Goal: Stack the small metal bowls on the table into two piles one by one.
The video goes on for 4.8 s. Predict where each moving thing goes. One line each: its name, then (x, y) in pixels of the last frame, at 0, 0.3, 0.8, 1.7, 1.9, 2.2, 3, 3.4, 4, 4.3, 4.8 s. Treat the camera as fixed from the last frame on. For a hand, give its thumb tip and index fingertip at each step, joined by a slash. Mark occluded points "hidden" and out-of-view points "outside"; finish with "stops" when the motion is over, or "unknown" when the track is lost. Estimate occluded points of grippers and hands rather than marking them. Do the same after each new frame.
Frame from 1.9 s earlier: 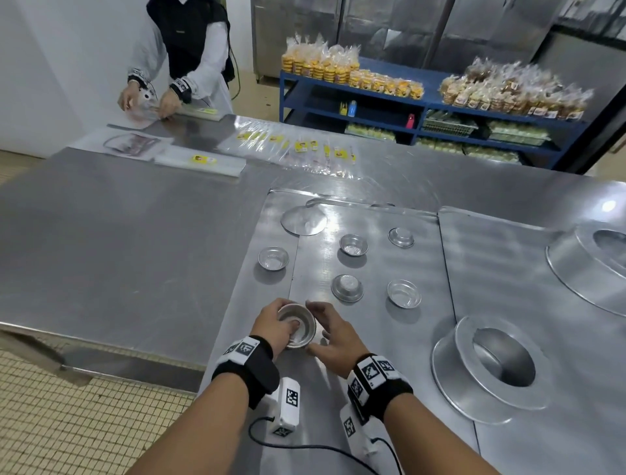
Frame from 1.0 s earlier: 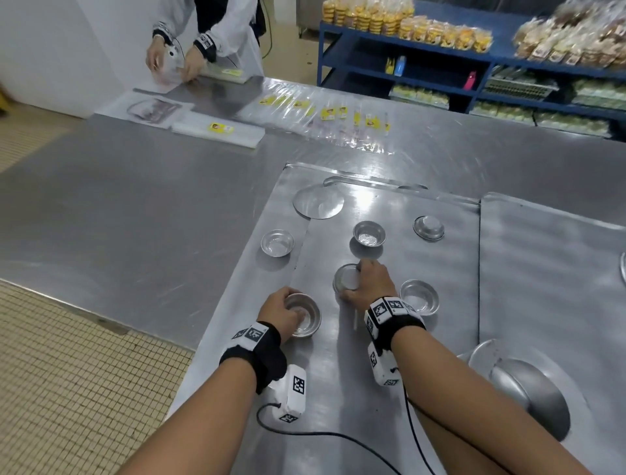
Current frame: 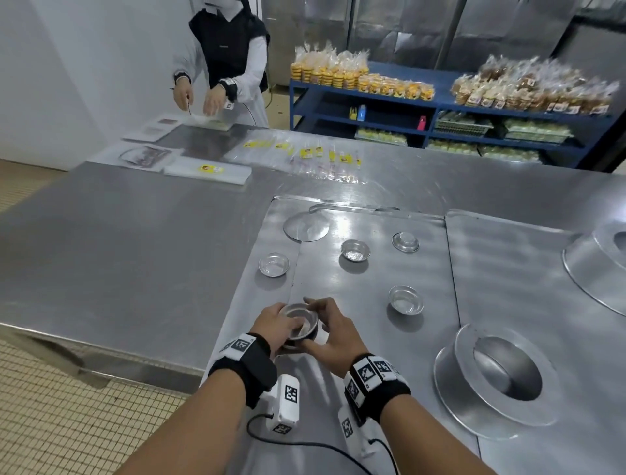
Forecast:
stack of small metal bowls: (297, 328) (298, 326) (311, 318) (289, 333) (273, 339) (263, 336) (231, 330) (222, 329) (215, 338) (219, 347) (248, 329)
small metal bowl: (405, 301) (405, 301) (375, 301) (305, 300) (286, 314) (263, 325) hidden hidden hidden hidden hidden
small metal bowl: (274, 265) (274, 265) (274, 265) (274, 265) (274, 265) (274, 265) (274, 265) (268, 265) (235, 289) (225, 320) (248, 323)
left hand: (302, 323)/(300, 315) (298, 326)/(299, 315) (310, 319)/(312, 309) (288, 284)/(296, 309) (277, 292)/(283, 311) (262, 328)/(263, 322) (225, 335)/(231, 324) (213, 332)/(220, 326) (211, 328)/(216, 331) (208, 302)/(223, 318) (249, 327)/(250, 317)
right hand: (297, 341)/(309, 308) (323, 336)/(321, 305) (381, 304)/(402, 287) (294, 320)/(308, 278) (273, 332)/(286, 288) (249, 344)/(260, 300) (252, 319)/(242, 287) (261, 279)/(274, 253) (226, 311)/(237, 270) (213, 347)/(223, 300) (235, 354)/(243, 300)

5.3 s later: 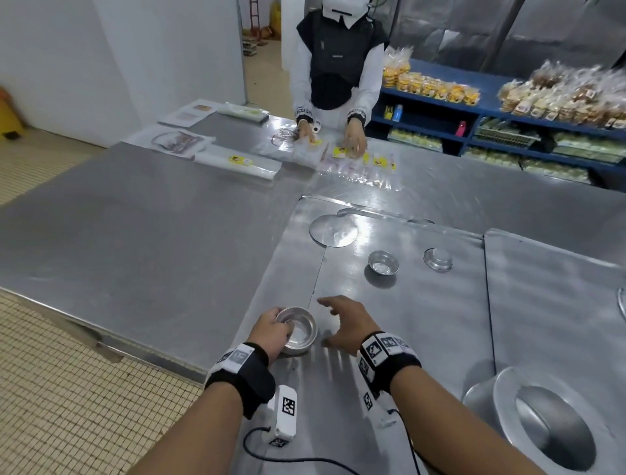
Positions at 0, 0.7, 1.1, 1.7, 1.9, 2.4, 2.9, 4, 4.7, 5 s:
stack of small metal bowls: (295, 330) (322, 313) (322, 314) (315, 329) (315, 336) (307, 349) (316, 338) (339, 304) (344, 302) (340, 310)
small metal bowl: (382, 263) (379, 260) (372, 264) (347, 302) (349, 313) (326, 326) (317, 333) hidden hidden hidden
small metal bowl: (437, 260) (437, 260) (437, 260) (437, 260) (437, 260) (437, 260) (437, 260) (437, 260) (433, 256) (410, 244)
left hand: (292, 328)/(297, 319) (316, 313)/(323, 305) (317, 315)/(323, 305) (318, 290)/(322, 312) (320, 309)/(321, 318) (310, 316)/(322, 319) (310, 336)/(320, 322) (334, 304)/(339, 295) (334, 305)/(345, 292) (332, 312)/(342, 299)
right hand: (321, 341)/(319, 299) (367, 277)/(384, 253) (366, 274)/(380, 256) (333, 328)/(343, 283) (335, 337)/(347, 292) (311, 355)/(323, 301) (303, 367)/(312, 303) (399, 268)/(404, 251) (425, 263)/(448, 249) (402, 250)/(424, 234)

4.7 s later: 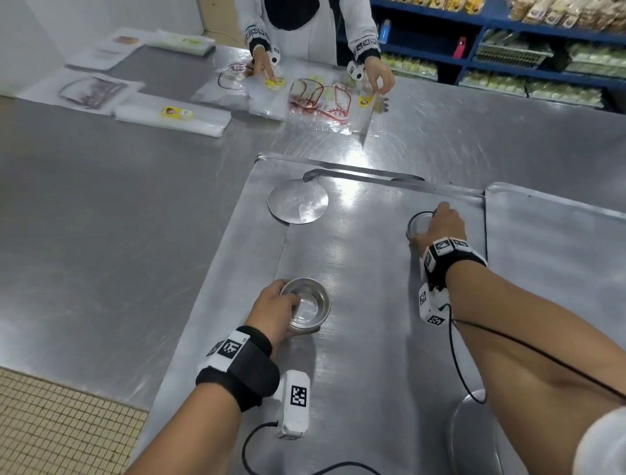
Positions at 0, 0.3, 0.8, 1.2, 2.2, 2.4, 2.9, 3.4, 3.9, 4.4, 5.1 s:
stack of small metal bowls: (306, 304) (299, 317) (275, 352) (271, 399) outside outside outside outside outside outside (574, 204)
small metal bowl: (421, 226) (390, 220) (308, 308) (271, 408) outside hidden hidden hidden hidden hidden hidden
stack of small metal bowls: hidden hidden hidden hidden outside outside outside outside outside outside (613, 218)
left hand: (294, 308)/(307, 290) (289, 322)/(301, 304) (261, 353)/(276, 340) (282, 348)/(289, 361) outside outside outside outside outside outside (570, 216)/(582, 203)
right hand: (411, 237)/(439, 216) (379, 228)/(408, 204) (295, 326)/(333, 284) (268, 422)/(302, 364) outside outside outside outside outside outside outside

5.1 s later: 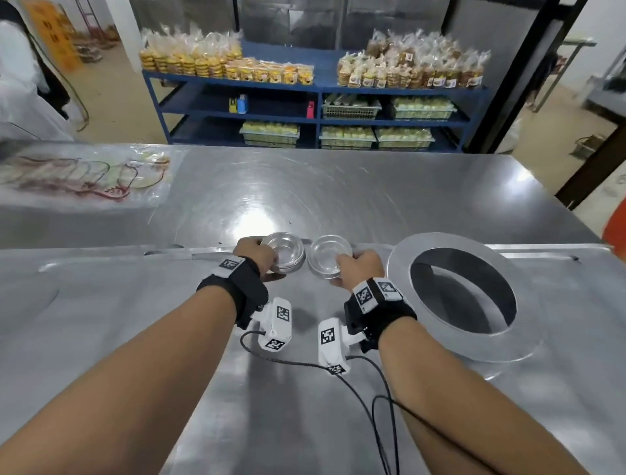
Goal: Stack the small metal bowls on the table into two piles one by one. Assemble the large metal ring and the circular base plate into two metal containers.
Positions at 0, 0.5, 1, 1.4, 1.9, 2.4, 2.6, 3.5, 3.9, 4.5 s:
stack of small metal bowls: (283, 252) (306, 221) (313, 225) stops
stack of small metal bowls: (330, 256) (342, 222) stops
large metal ring: (465, 299) (465, 299) (465, 299) (465, 299) (465, 299) (440, 302) (438, 305) (598, 423) outside outside
left hand: (274, 265)/(279, 251) (298, 222)/(295, 222) (323, 216)/(300, 226) (321, 220)/(309, 226) (389, 261)/(374, 252) (411, 279)/(396, 272) (414, 281)/(397, 268) outside outside outside
right hand: (337, 261)/(338, 259) (346, 225)/(347, 225) (344, 222)/(349, 213) (356, 217)/(361, 217) (451, 270)/(465, 264) (522, 299)/(522, 276) (519, 301)/(531, 291) outside outside outside

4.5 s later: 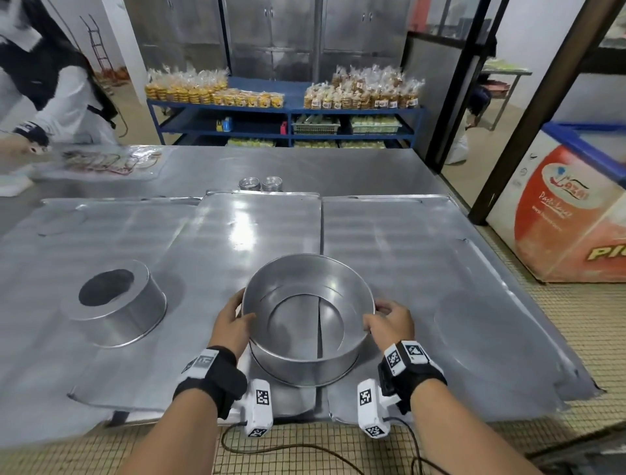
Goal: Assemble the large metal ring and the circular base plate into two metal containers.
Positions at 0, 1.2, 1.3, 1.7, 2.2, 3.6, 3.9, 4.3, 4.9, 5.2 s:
large metal ring: (308, 318) (270, 320) (270, 320) (270, 320) (270, 320) (270, 320) (270, 320) (312, 320) (316, 280) (319, 250)
circular metal base plate: (494, 338) (494, 338) (494, 338) (500, 342) (497, 326) (311, 292) (308, 303) (303, 319) (302, 277) (310, 243)
left hand: (251, 320)/(254, 290) (463, 319)/(445, 309) (470, 326)/(451, 313) (492, 350)/(448, 303) (485, 333)/(442, 289) (283, 282)/(270, 245) (268, 281)/(265, 265) (263, 303)/(254, 292) (254, 281)/(252, 287) (274, 269)/(275, 277)
right hand: (367, 326)/(369, 306) (505, 344)/(526, 336) (514, 347)/(536, 338) (508, 352)/(542, 328) (513, 344)/(548, 312) (336, 279)/(354, 254) (337, 290)/(347, 283) (356, 303)/(363, 298) (359, 302)/(355, 292) (358, 276)/(362, 259)

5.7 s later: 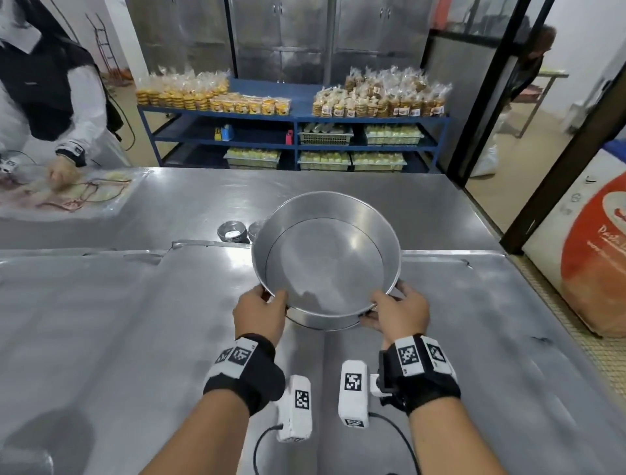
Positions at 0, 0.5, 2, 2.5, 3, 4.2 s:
large metal ring: (326, 260) (331, 196) (324, 216) stops
circular metal base plate: (325, 264) (334, 199) (313, 225) hidden hidden hidden
medium metal ring: (24, 462) (24, 462) (24, 462) (24, 462) outside outside
left hand: (285, 294)/(287, 300) (305, 215)/(299, 219) (258, 264)/(251, 268) (9, 393)/(9, 375) outside outside
right hand: (373, 301)/(379, 278) (359, 219)/(362, 212) (275, 263)/(288, 265) (41, 406)/(81, 378) outside outside

